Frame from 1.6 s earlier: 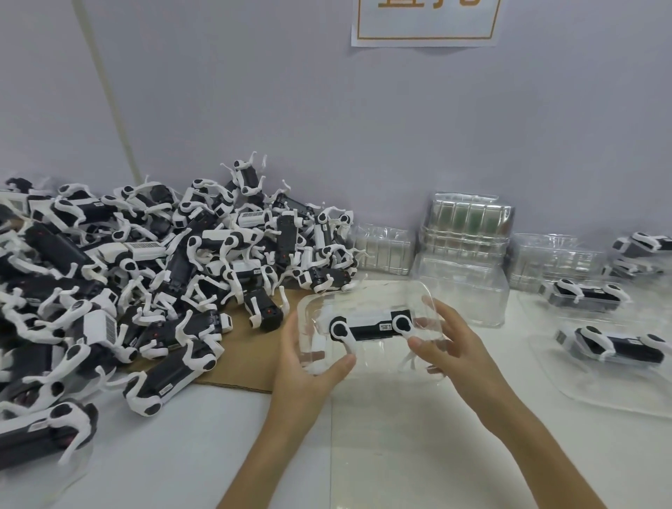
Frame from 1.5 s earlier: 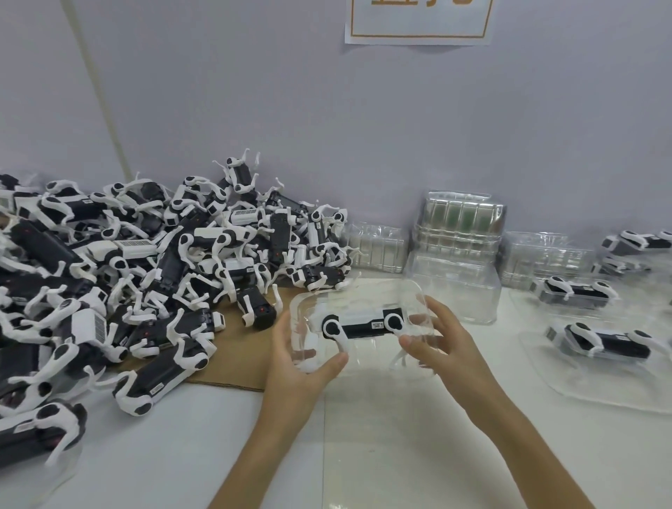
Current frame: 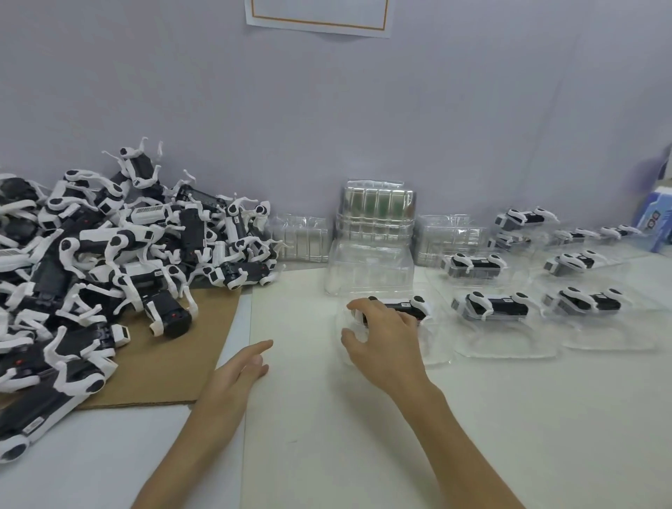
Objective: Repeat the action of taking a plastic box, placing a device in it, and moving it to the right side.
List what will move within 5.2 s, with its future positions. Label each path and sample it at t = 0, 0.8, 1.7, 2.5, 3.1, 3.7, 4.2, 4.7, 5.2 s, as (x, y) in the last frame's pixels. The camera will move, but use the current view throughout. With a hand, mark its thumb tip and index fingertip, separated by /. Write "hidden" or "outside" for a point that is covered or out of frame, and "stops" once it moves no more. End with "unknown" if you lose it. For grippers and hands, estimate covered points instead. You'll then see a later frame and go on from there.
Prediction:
black and white robot dog: (395, 309) (496, 303) (507, 304) stops
clear plastic tray: (397, 331) (487, 327) (510, 316) stops
clear plastic tray: hidden hidden (363, 271) (274, 299) (259, 310) (247, 307) (223, 299) (241, 320) (235, 316)
stack of clear plastic trays: (370, 269) (370, 269) (367, 269) (275, 296) (265, 306) (261, 303) (338, 257) (373, 305) (381, 274)
black and white robot dog: (496, 305) (577, 301) (614, 300) hidden hidden hidden hidden hidden hidden
clear plastic tray: (500, 327) (584, 325) (612, 323) hidden hidden hidden hidden hidden hidden
left hand: (259, 353)/(277, 341) (257, 353)/(274, 342) (261, 359)/(275, 346) (247, 339)/(259, 339) (252, 333)/(268, 315) (247, 338)/(251, 341) (213, 335)/(221, 337) (205, 343)/(209, 338) (217, 351)/(217, 351)
right hand: (349, 327)/(347, 304) (469, 326)/(446, 306) (383, 279)/(383, 253) (297, 314)/(297, 307) (267, 349)/(286, 312) (270, 345)/(285, 307) (336, 303)/(345, 270) (382, 315)/(368, 298) (297, 334)/(298, 317)

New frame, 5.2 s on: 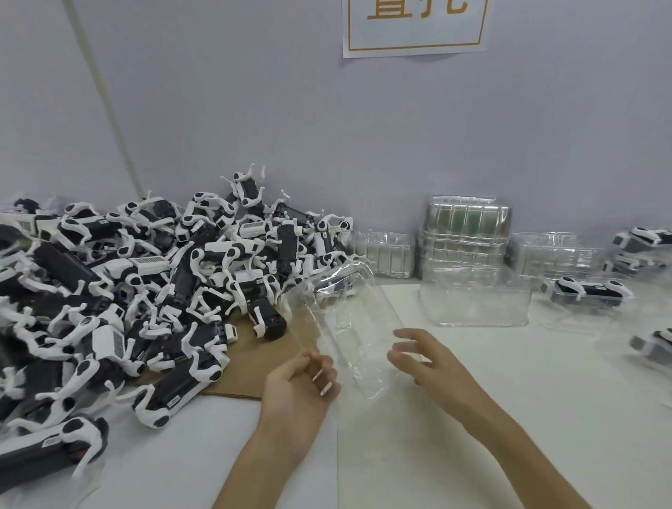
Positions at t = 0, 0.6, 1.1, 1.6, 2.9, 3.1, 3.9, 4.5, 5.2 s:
black and white robot dog: (266, 317) (267, 315) (391, 277) (442, 295) (393, 364) (389, 372) (389, 369) (373, 345) (372, 331)
clear plastic tray: (344, 329) (408, 391) (408, 391) (408, 391) (408, 391) (408, 391) (388, 389) (367, 360) (369, 339)
left hand: (316, 358)/(316, 358) (272, 319)/(277, 322) (391, 298)/(393, 297) (357, 361)/(360, 322) (324, 361)/(352, 352) (324, 361)/(350, 361) (349, 357)/(331, 326) (347, 360)/(324, 326) (346, 352)/(319, 316)
right hand: (389, 351)/(389, 334) (447, 349)/(434, 333) (438, 307)/(437, 281) (453, 311)/(459, 290) (420, 379)/(397, 346) (421, 387)/(396, 353) (412, 340)/(405, 334) (403, 358)/(423, 285) (416, 345)/(418, 296)

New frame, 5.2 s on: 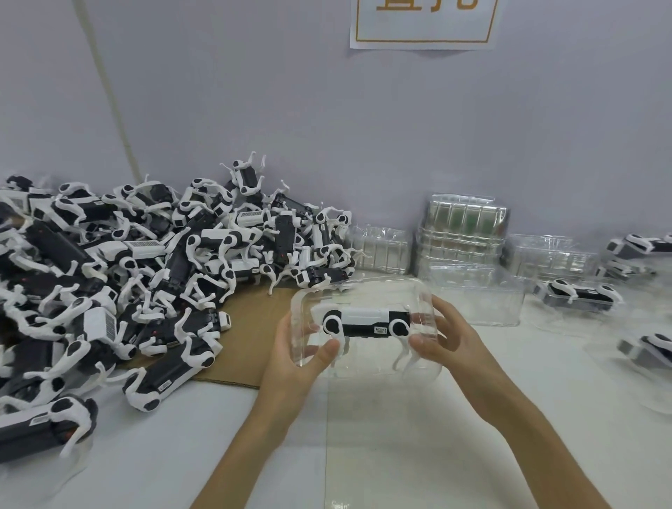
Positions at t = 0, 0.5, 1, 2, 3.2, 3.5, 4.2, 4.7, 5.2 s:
black and white robot dog: (651, 352) (651, 352) (651, 352) (651, 352) (651, 352) (651, 352) (651, 352) outside (665, 348)
clear plastic tray: (655, 373) (655, 373) (655, 373) (655, 373) (655, 373) (655, 373) (655, 373) outside (669, 375)
black and white robot dog: (366, 323) (364, 321) (360, 323) (346, 323) (346, 321) (369, 337) (473, 341) (584, 346) (569, 341)
clear plastic tray: (364, 330) (364, 328) (359, 329) (340, 329) (341, 329) (366, 344) (468, 359) (583, 372) (568, 361)
left hand: (339, 343)/(314, 307) (339, 338)/(313, 311) (344, 354)/(308, 308) (339, 351)/(292, 309) (327, 340)/(286, 309) (327, 336)/(295, 319) (330, 352)/(334, 334) (330, 353)/(330, 331) (338, 364)/(341, 341)
right hand: (409, 339)/(414, 292) (407, 327)/(419, 291) (396, 327)/(407, 305) (361, 362)/(361, 346) (353, 386)/(345, 356) (386, 371)/(374, 358) (407, 355)/(396, 329) (526, 344)/(505, 323) (472, 302)/(460, 290)

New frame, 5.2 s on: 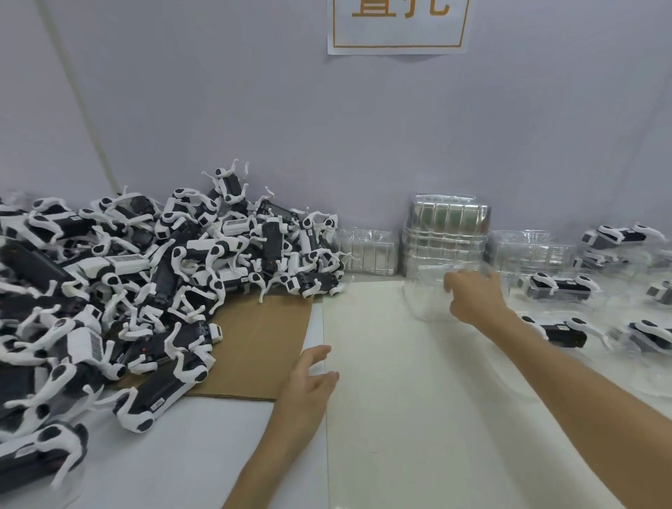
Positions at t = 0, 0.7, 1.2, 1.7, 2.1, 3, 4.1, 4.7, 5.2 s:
clear plastic tray: hidden (331, 306) (335, 307) (324, 309) (275, 298) (336, 286) (366, 386) stops
stack of clear plastic trays: (452, 291) (352, 307) (371, 307) (381, 293) (399, 278) (397, 295) (455, 294) stops
black and white robot dog: (163, 389) (163, 389) (163, 389) (163, 389) (163, 389) (163, 389) (163, 389) (171, 369) (177, 371)
left hand: (334, 369)/(336, 347) (347, 361)/(344, 358) (348, 352)/(346, 351) (327, 346)/(332, 347) (252, 326)/(256, 315) (344, 350)/(339, 331) (226, 334)/(223, 314) (198, 351)/(207, 344) (220, 356)/(227, 344)
right hand: (461, 299)/(449, 288) (370, 348)/(363, 312) (368, 351)/(369, 322) (403, 320)/(406, 297) (419, 318)/(416, 287) (383, 338)/(384, 324) (365, 322)/(355, 297) (160, 300)/(195, 253) (206, 279)/(225, 245)

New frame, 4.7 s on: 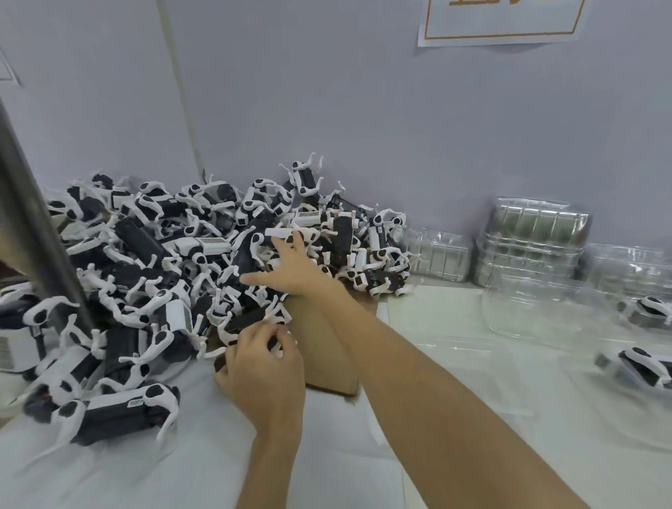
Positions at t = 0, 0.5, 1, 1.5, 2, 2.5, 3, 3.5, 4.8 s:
black and white robot dog: (284, 237) (292, 248) (338, 239) (432, 348) (422, 355) (433, 367) (538, 338) (473, 365) (447, 362)
clear plastic tray: (457, 394) (457, 394) (457, 394) (457, 394) (457, 394) (457, 394) (469, 395) (484, 409) (446, 381)
black and white robot dog: (252, 348) (257, 351) (262, 345) (270, 344) stops
left hand: (278, 335)/(286, 329) (296, 342)/(304, 332) (297, 330)/(298, 318) (405, 333)/(403, 297) (385, 321)/(388, 333) (391, 321)/(410, 341) (471, 414)/(457, 402) (464, 405)/(429, 326) (405, 354)/(391, 318)
right hand: (244, 282)/(274, 240) (282, 266)/(300, 235) (336, 218)/(330, 235) (435, 338)/(417, 307) (448, 372)/(435, 340) (418, 405)/(431, 324) (566, 325)/(513, 301) (466, 382)/(452, 341) (484, 333)/(479, 315)

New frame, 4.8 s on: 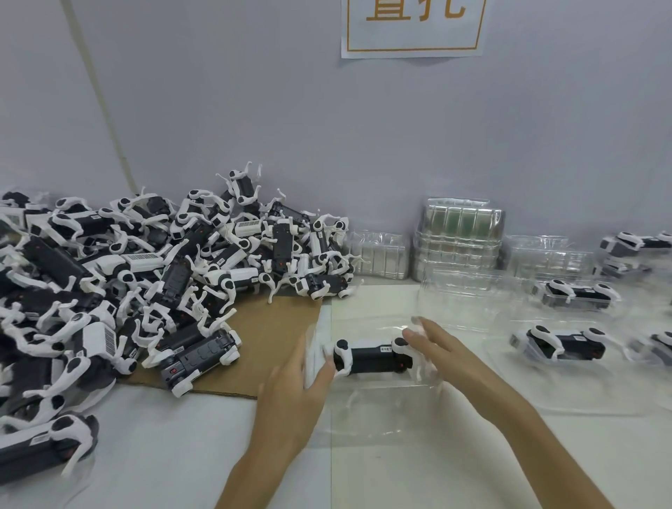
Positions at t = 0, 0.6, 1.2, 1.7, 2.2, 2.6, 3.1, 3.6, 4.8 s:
black and white robot dog: (565, 344) (565, 344) (565, 344) (565, 344) (565, 344) (633, 341) hidden hidden hidden
clear plastic tray: (565, 365) (565, 365) (565, 365) (565, 365) (565, 365) (640, 365) hidden hidden hidden
black and white robot dog: (373, 358) (366, 338) (365, 337) (385, 364) (470, 355) (521, 343) (594, 345) (589, 341) (589, 341)
clear plastic tray: (373, 376) (365, 347) (365, 343) (385, 383) (466, 370) (521, 366) (600, 368) (587, 363) (587, 363)
stack of clear plastic trays: (467, 300) (467, 300) (467, 300) (467, 300) (467, 300) (467, 300) (467, 300) (446, 291) (364, 306)
left hand: (331, 354)/(320, 320) (346, 358)/(329, 325) (357, 368)/(314, 309) (330, 352)/(333, 336) (318, 351)/(339, 346) (317, 352)/(336, 344) (321, 351)/(340, 347) (335, 366)/(348, 361) (343, 353)/(348, 357)
right hand: (403, 327)/(405, 310) (402, 333)/(409, 290) (395, 333)/(407, 291) (383, 340)/(382, 298) (399, 351)/(399, 324) (466, 340)/(454, 319) (535, 344)/(522, 311) (449, 301)/(445, 292) (377, 339)/(385, 317)

